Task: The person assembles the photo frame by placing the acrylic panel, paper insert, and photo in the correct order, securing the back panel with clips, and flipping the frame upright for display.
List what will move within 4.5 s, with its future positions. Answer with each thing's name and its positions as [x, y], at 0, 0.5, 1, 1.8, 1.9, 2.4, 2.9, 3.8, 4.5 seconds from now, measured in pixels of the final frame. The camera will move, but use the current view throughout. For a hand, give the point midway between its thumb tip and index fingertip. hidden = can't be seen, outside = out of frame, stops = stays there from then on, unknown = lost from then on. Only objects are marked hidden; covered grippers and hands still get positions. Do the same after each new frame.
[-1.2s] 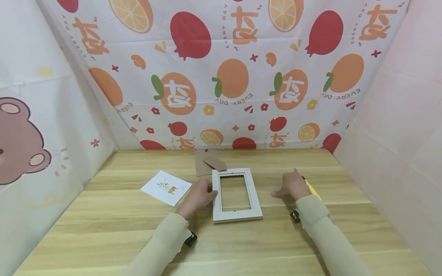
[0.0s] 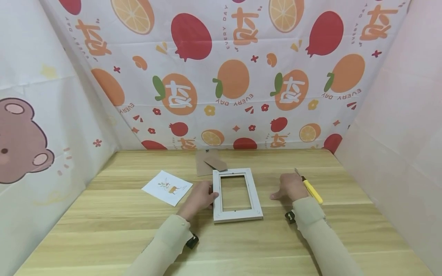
clear acrylic panel: hidden hidden [278, 188] [273, 188] [274, 189] [278, 192] [278, 188] [248, 186] [241, 190]
right hand: [266, 195] [267, 195] [269, 193] [275, 186] [276, 187] [280, 186] [281, 179] [250, 177] [244, 183]

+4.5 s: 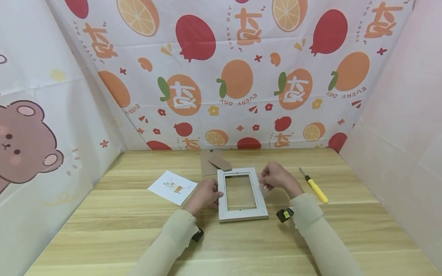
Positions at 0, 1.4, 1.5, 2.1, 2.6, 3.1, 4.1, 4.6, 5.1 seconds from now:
right hand: [249, 182] [240, 189] [240, 190] [241, 192] [242, 194] [241, 195] [241, 197] [241, 197] [245, 190]

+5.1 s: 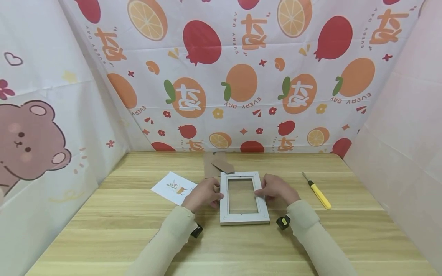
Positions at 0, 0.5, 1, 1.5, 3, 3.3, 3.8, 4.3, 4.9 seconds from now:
white photo card with deer drawing: [175, 189] [175, 189] [180, 183] [179, 184] [173, 185] [177, 187] [185, 191] [194, 195] [195, 193]
left hand: [210, 193] [191, 183] [188, 188] [186, 189] [181, 181] [178, 178] [181, 179] [179, 182] [177, 185]

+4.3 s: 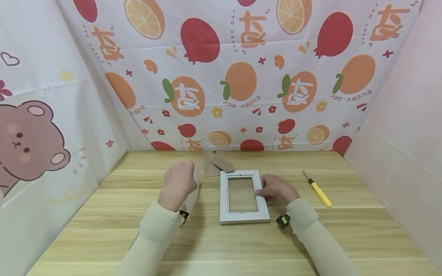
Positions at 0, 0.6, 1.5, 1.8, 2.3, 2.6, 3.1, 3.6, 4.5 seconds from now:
white photo card with deer drawing: [193, 195] [193, 192] [216, 182] [224, 185] [230, 186] [236, 187] [236, 190] [238, 192] [241, 194]
left hand: [179, 182] [177, 185] [197, 183] [207, 185] [212, 183] [216, 184] [211, 191] [211, 195] [214, 198]

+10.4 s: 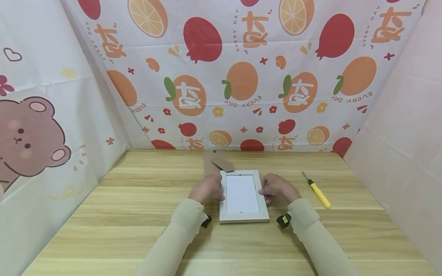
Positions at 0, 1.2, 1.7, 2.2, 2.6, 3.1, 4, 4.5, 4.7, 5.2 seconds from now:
brown back panel with stand: [217, 163] [217, 163] [217, 163] [217, 163] [217, 162] [217, 162] [215, 160] [219, 158] [223, 158] [230, 162]
right hand: [250, 193] [250, 191] [235, 167] [215, 163] [213, 168] [211, 170] [211, 164] [215, 161] [218, 160] [225, 164]

